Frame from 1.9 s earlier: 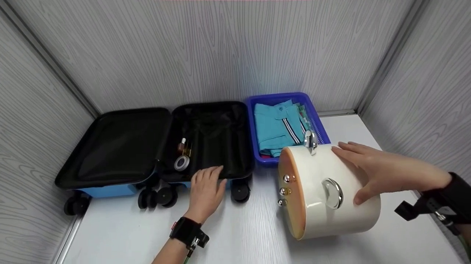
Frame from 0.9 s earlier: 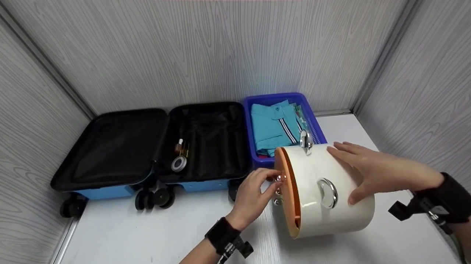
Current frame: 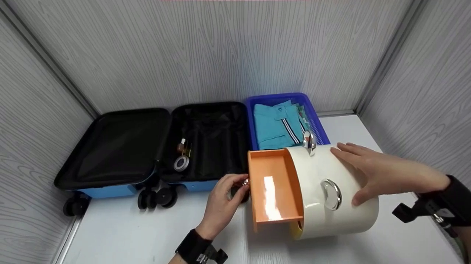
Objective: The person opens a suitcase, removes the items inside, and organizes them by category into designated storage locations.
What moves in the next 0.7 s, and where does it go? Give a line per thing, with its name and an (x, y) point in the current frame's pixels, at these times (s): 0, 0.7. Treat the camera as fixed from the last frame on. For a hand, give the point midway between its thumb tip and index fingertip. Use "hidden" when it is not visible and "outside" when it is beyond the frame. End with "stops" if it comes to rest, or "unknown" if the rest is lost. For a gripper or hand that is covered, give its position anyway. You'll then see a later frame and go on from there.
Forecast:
left hand: (245, 177) (231, 168)

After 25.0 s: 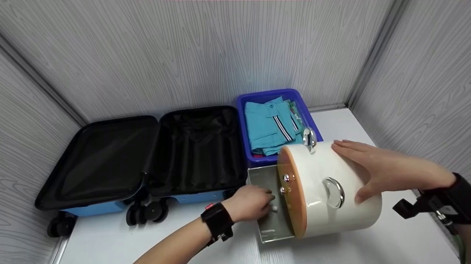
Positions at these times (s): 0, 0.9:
left hand: (264, 199) (246, 203)

